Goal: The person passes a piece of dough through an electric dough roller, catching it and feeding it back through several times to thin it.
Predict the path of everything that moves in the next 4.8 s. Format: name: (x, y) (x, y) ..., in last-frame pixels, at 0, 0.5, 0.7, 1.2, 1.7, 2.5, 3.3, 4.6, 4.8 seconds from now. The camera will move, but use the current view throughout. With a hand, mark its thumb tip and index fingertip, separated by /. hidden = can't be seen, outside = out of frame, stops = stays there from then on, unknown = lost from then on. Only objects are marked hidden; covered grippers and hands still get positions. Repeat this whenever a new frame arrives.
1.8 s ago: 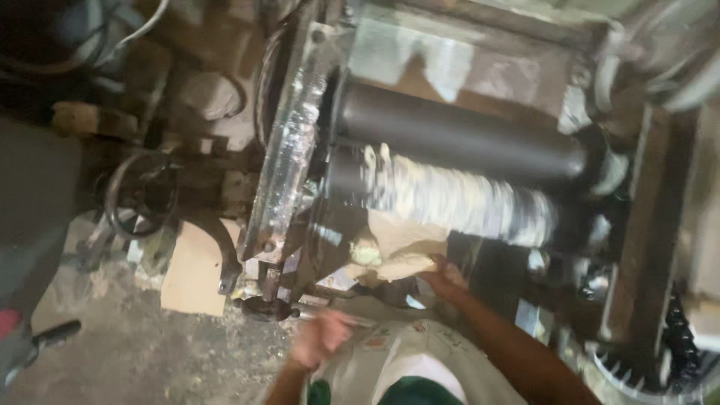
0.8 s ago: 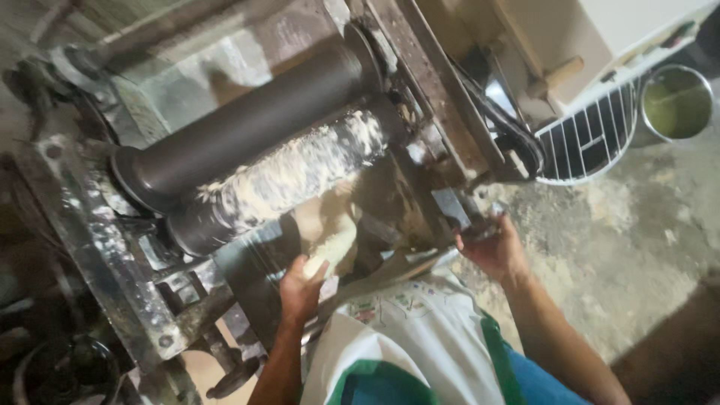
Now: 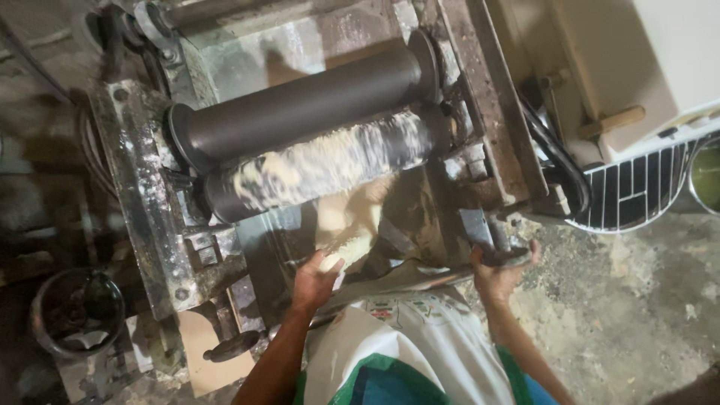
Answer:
pale dough: (347, 247) (343, 247) (343, 219) (332, 189) (353, 185) (363, 184) (354, 175) (337, 165) (337, 152)
left hand: (342, 263)/(333, 256) (333, 258)/(325, 252) (331, 217)/(323, 203) (348, 153)/(337, 147) (329, 178)/(328, 178) (326, 169)/(329, 165) (331, 182)/(339, 177) (323, 214)/(310, 189) (301, 192)/(299, 194)
right hand: (477, 248)/(517, 237) (555, 244)/(563, 256) (521, 289)/(516, 288) (367, 161)/(358, 176) (371, 165)/(362, 178) (349, 169)/(342, 181) (353, 162)/(343, 169) (360, 207)/(356, 189) (363, 182)/(368, 168)

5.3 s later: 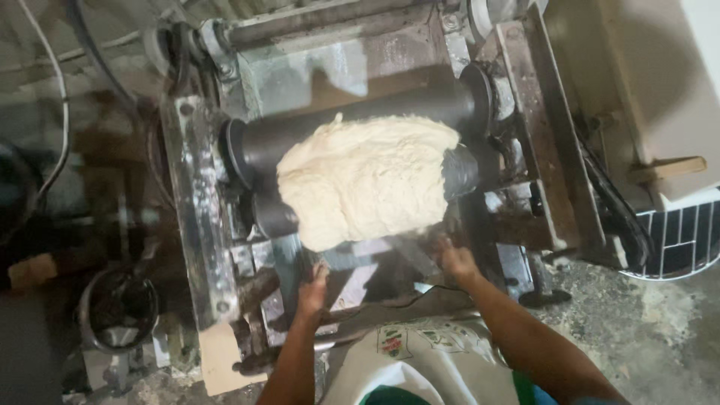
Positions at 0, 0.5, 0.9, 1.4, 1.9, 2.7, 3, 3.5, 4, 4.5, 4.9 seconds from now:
pale dough: (366, 180) (366, 188) (365, 187) (360, 196) (361, 187) (377, 196) (369, 181) (366, 198) (377, 189) (363, 193) (363, 188)
left hand: (325, 261)/(318, 253) (343, 203)/(347, 194) (319, 226)/(340, 210) (339, 210)/(351, 206) (338, 219)/(345, 203) (339, 206)/(348, 199) (337, 220)/(347, 211) (360, 248)/(337, 222) (386, 117)/(358, 84) (367, 257)/(381, 269) (338, 202)/(352, 194)
right hand: (439, 240)/(440, 233) (400, 194)/(390, 189) (419, 201)/(404, 196) (405, 215)/(393, 217) (408, 208)/(395, 203) (402, 206)/(392, 204) (395, 208)/(386, 200) (447, 207)/(402, 211) (467, 233)/(444, 234) (441, 245)/(429, 249) (396, 193)/(385, 196)

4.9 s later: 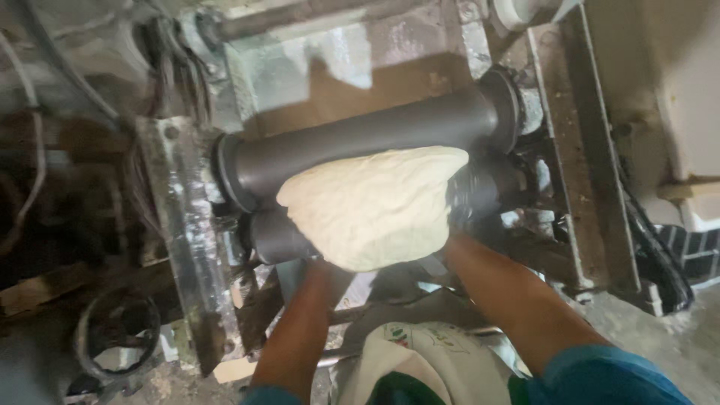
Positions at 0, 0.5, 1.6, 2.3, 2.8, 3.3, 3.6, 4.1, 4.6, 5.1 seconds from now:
pale dough: (374, 206) (376, 242) (391, 231) (372, 209) (380, 223) (388, 206) (382, 208) (365, 213) (367, 208) (374, 215)
left hand: (346, 219)/(361, 207) (329, 248)/(350, 225) (342, 231)/(352, 234) (350, 214)/(358, 209) (352, 290)/(352, 247) (409, 170)/(394, 127) (347, 98)/(334, 81) (357, 251)/(372, 253) (359, 226)/(368, 215) (420, 301)/(404, 263)
right hand: (406, 199)/(394, 200) (425, 230)/(398, 222) (464, 235)/(449, 236) (409, 213)/(401, 207) (483, 238)/(424, 230) (486, 245)/(456, 243) (483, 231)/(459, 226) (411, 238)/(402, 243) (400, 223)/(389, 217) (486, 242)/(455, 232)

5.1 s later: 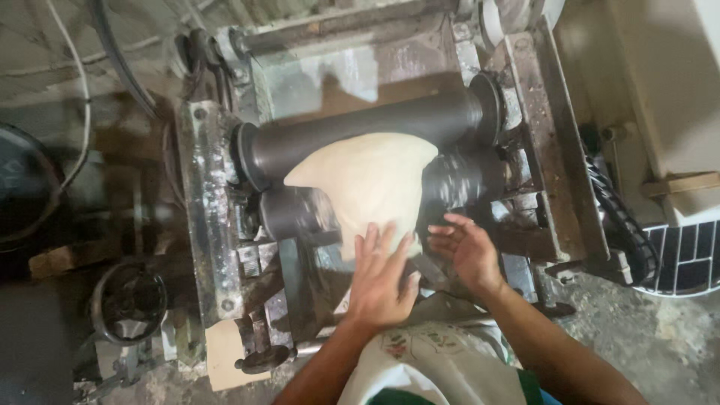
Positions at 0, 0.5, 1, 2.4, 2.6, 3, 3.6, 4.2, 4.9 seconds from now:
pale dough: (369, 186) (384, 185) (377, 193) (386, 204) (381, 206) (378, 199) (377, 193) (373, 182) (370, 182)
left hand: (408, 266)/(394, 229) (389, 105)/(358, 74) (398, 265)/(405, 275) (365, 236)/(374, 239) (366, 241)/(375, 243) (331, 219)/(350, 215) (340, 257)/(349, 268) (366, 220)/(370, 207) (395, 165)/(375, 128)
right hand: (473, 223)/(447, 217) (476, 234)/(460, 232) (452, 250)/(440, 254) (411, 223)/(405, 230) (416, 228)/(410, 235) (420, 221)/(415, 221) (424, 243)/(423, 245) (400, 206)/(391, 199) (444, 232)/(435, 230)

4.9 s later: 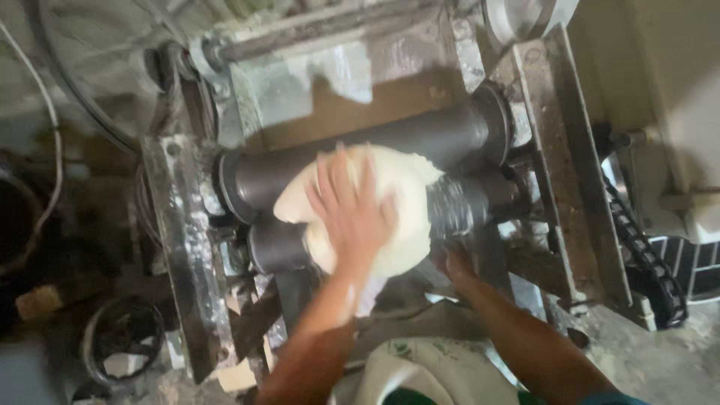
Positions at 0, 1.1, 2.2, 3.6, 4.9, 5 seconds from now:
pale dough: (366, 208) (401, 212) (382, 196) (375, 182) (362, 192) (359, 195)
left hand: (392, 194)/(369, 156) (324, 220)/(330, 219) (343, 234)/(355, 233) (340, 234)/(355, 224) (363, 223)/(377, 235) (376, 273)/(395, 287)
right hand: (445, 241)/(436, 237) (429, 202)/(422, 204) (429, 226)/(415, 225) (408, 219)/(391, 212) (461, 236)/(449, 237) (452, 236)/(443, 239)

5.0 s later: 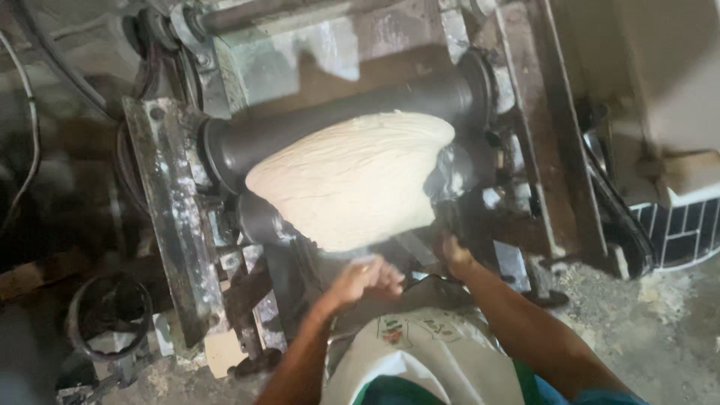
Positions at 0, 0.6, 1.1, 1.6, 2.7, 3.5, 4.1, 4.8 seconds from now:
pale dough: (351, 180) (360, 187) (362, 212) (354, 174) (375, 194) (379, 195) (360, 198) (362, 181)
left hand: (370, 256)/(389, 271) (335, 216)/(343, 198) (327, 229)/(344, 210) (390, 183)/(371, 137) (287, 219)/(302, 221) (344, 232)/(348, 234) (324, 225)/(326, 217) (329, 232)/(334, 229)
right hand: (444, 223)/(435, 227) (388, 210)/(376, 200) (427, 207)/(381, 206) (467, 236)/(442, 241) (412, 181)/(410, 191) (398, 207)/(389, 210) (416, 214)/(397, 206) (392, 200)/(388, 199)

